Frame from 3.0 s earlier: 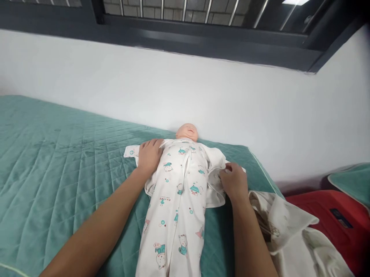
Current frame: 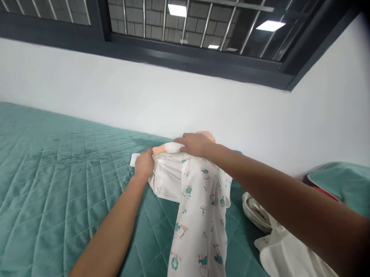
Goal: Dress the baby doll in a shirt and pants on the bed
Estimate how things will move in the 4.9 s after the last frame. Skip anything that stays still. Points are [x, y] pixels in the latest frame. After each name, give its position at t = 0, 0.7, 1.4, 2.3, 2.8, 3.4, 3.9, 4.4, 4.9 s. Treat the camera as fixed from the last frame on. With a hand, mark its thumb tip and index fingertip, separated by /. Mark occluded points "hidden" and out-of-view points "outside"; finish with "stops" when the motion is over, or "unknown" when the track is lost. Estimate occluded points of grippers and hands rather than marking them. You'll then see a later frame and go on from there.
baby doll: [199, 162] [191, 165] [190, 164] [188, 158] [187, 154] [187, 155] [185, 146] [186, 154] [194, 152]
white baby shirt: [166, 178] [162, 184] [219, 180] [221, 189] [218, 185] [218, 186] [213, 183] [220, 184] [231, 181]
left hand: [150, 155]/[153, 153] [157, 158]/[160, 151] [156, 164]/[163, 151] [215, 169]/[214, 168] [214, 167]/[215, 167] [217, 165]/[217, 163] [211, 153]/[213, 151] [213, 163]/[215, 159] [170, 152]/[169, 152]
right hand: [180, 148]/[177, 143] [201, 148]/[198, 146] [223, 170]/[220, 162] [221, 165]/[219, 163] [227, 166]/[224, 165] [227, 164]/[224, 165] [230, 166]/[229, 164] [233, 171]/[228, 159] [222, 163]/[217, 156]

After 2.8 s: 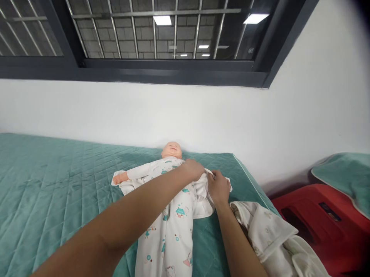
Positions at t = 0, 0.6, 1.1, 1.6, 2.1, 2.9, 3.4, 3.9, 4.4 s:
baby doll: [168, 166] [167, 168] [158, 160] [162, 168] [158, 170] stops
white pants with teal print: [171, 231] [171, 231] [171, 231] [171, 231] [171, 231] [161, 220] [162, 227] [161, 228] [161, 231]
left hand: [196, 177]/[199, 176] [200, 174]/[202, 171] [191, 162]/[194, 160] [196, 172]/[200, 168] [144, 168]/[147, 167] [151, 167]/[152, 160] [157, 174]/[157, 164] [159, 175]/[159, 162] [160, 176]/[162, 168]
right hand: [212, 174]/[210, 172] [212, 172]/[211, 172] [215, 173]/[216, 170] [217, 179]/[213, 166] [202, 173]/[197, 165] [185, 173]/[186, 172] stops

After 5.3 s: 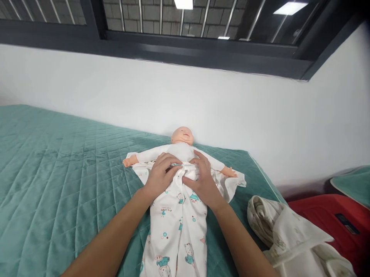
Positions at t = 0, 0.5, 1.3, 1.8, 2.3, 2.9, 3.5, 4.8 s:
white pants with teal print: [177, 222] [177, 224] [174, 239] [175, 242] [175, 243] [174, 227] [174, 239] outside
left hand: [180, 165]/[182, 165] [175, 158]/[176, 162] [169, 163]/[163, 175] [160, 174]/[156, 183] [157, 179]/[159, 182] [162, 178]/[164, 169] [152, 208]/[157, 200] outside/[159, 249]
right hand: [184, 178]/[189, 165] [185, 175]/[191, 172] [187, 173]/[193, 185] [194, 174]/[200, 189] [203, 183]/[211, 201] [195, 197]/[196, 184] [200, 196]/[201, 198] outside

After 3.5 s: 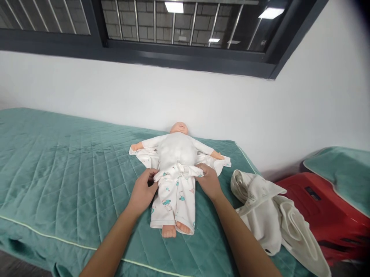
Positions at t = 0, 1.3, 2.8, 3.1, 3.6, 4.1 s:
white pants with teal print: [175, 196] [176, 215] hidden hidden hidden [128, 213]
left hand: [157, 181]/[160, 175] [165, 241]/[164, 203] unknown
right hand: [194, 172]/[195, 174] [182, 239]/[185, 220] unknown

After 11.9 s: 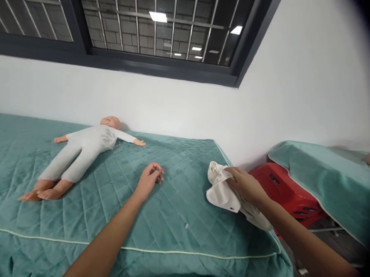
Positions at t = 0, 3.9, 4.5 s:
cream baby shirt: [223, 189] [179, 153] [149, 199]
left hand: [161, 171]/[161, 171] [158, 123]/[164, 122] [141, 176]/[143, 174]
right hand: [229, 177]/[225, 170] [134, 190]/[149, 168] [147, 194]/[147, 178]

